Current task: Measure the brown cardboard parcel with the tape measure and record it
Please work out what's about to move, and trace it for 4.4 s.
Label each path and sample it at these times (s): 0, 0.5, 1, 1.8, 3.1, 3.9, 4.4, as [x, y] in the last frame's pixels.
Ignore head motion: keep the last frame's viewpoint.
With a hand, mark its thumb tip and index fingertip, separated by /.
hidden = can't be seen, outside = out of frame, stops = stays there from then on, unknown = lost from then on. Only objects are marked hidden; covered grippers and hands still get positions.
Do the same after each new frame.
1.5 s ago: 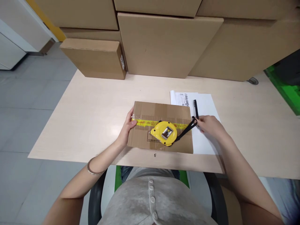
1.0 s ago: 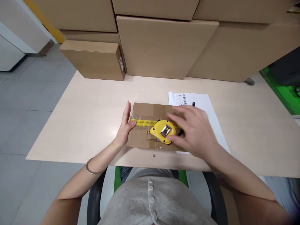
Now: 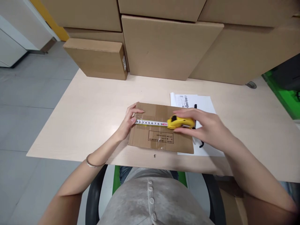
brown SF cardboard parcel with yellow tape: [162, 127] [162, 127] [162, 127] [162, 127] [163, 119] [165, 115] [166, 115]
yellow tape measure: [181, 123] [210, 127] [209, 122] [214, 109] [138, 105] [221, 111] [200, 110]
left hand: [134, 117]/[142, 112] [134, 117]/[141, 113] [134, 117]/[141, 112] [125, 106]/[138, 106] [124, 100]/[135, 103] [132, 107]/[138, 101] [132, 107]/[139, 102]
right hand: [174, 130]/[171, 119] [205, 134]/[209, 123] [195, 129]/[199, 123] [200, 105]/[204, 109] [133, 114]/[131, 104] [208, 118]/[212, 107] [188, 118]/[194, 108]

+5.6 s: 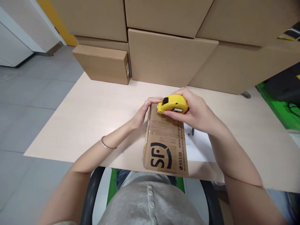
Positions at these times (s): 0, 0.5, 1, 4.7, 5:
brown SF cardboard parcel with yellow tape: [165, 137] [165, 136] [167, 137] hidden [157, 133]
yellow tape measure: [174, 104] [180, 110] [200, 112] [170, 126] [170, 126]
black pen: [193, 130] [193, 130] [193, 130] [195, 116] [208, 122]
left hand: [145, 100]/[162, 103] [153, 106]/[161, 104] [154, 106]/[161, 104] unknown
right hand: [163, 112]/[167, 101] [173, 117]/[174, 107] [190, 120]/[194, 110] [192, 119]/[189, 127] [186, 124]/[190, 125]

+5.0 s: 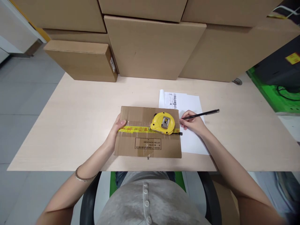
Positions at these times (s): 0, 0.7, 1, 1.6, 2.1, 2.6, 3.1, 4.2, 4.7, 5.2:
black pen: [200, 114] [198, 116] [198, 117] [198, 116] [199, 115] [199, 115] [200, 115] [200, 116] [178, 108] [165, 105]
right hand: [178, 119]/[183, 119] [174, 119]/[183, 122] [174, 120]/[183, 123] [174, 120]/[183, 123] [175, 120]/[183, 123] [175, 120]/[184, 123] [177, 120]/[184, 122] [177, 120]/[185, 122] [175, 116]/[186, 123] [167, 114]/[166, 108]

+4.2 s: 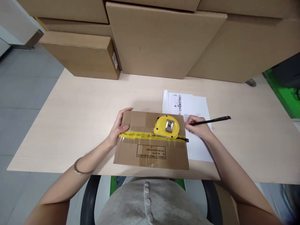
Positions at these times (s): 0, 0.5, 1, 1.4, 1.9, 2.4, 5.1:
brown SF cardboard parcel with yellow tape: [152, 139] [152, 139] [152, 140] [149, 145] [150, 145] [151, 143] [158, 134]
yellow tape measure: [167, 127] [167, 127] [168, 126] [147, 130] [139, 133] [206, 143] [250, 154]
black pen: [209, 121] [184, 111] [172, 111] stops
left hand: [129, 126]/[132, 110] [128, 126]/[126, 103] [119, 120]/[135, 116] [113, 116]/[135, 117] [113, 122]/[135, 119] [125, 131]/[136, 117] [119, 132]/[128, 109]
right hand: [183, 124]/[191, 126] [180, 119]/[192, 127] [174, 121]/[172, 112] [134, 144]/[144, 124] [129, 143]/[126, 134] [199, 153]/[204, 138] [231, 156]/[240, 148]

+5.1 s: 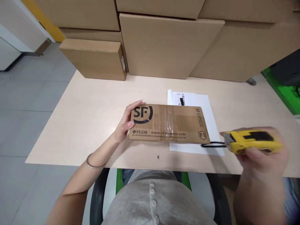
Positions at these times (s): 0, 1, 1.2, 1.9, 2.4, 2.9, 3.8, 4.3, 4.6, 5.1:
brown SF cardboard parcel with yellow tape: [168, 124] [167, 123] [167, 122] [168, 124] [164, 134] [170, 134] [169, 134] [172, 133] stops
yellow tape measure: [253, 141] [226, 120] [232, 124] [189, 113] [211, 99] [183, 87] [186, 102] [208, 106] [202, 105] [203, 85]
left hand: [132, 123]/[140, 103] [133, 118]/[139, 111] [132, 118]/[139, 110] [131, 120]/[140, 110] [133, 153]/[138, 133] [164, 171]/[160, 161] [156, 100]/[165, 99] [159, 103]/[167, 99] [157, 102]/[167, 99] [155, 182]/[166, 157]
right hand: [235, 143]/[243, 135] [218, 125]/[213, 113] [226, 128]/[223, 116] [181, 122]/[177, 106] [195, 106]/[205, 98] [175, 86]/[181, 87] [178, 111]/[177, 95] [199, 115]/[201, 98] [192, 113]/[195, 99] [202, 80]/[198, 85]

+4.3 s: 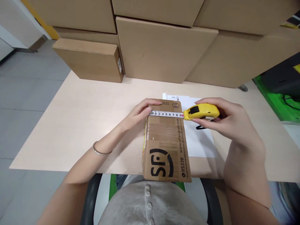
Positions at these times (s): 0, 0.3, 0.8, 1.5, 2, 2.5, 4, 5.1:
brown SF cardboard parcel with yellow tape: [166, 139] [166, 139] [167, 139] [153, 135] hidden hidden [153, 135] [153, 135]
yellow tape measure: [202, 112] [196, 111] [198, 92] [205, 114] [160, 140] stops
black pen: [176, 107] [176, 107] [176, 107] [176, 107] [176, 107] [178, 108] [205, 124] [206, 123]
left hand: [153, 109]/[162, 105] [151, 108]/[162, 104] [147, 191]/[159, 165] [122, 127]/[131, 120] unknown
right hand: [193, 121]/[194, 105] [185, 120]/[189, 106] [195, 88]/[192, 92] [205, 110]/[201, 114] [157, 136]/[161, 135] [181, 115]/[190, 121] [180, 124]/[189, 127] [181, 124]/[190, 127]

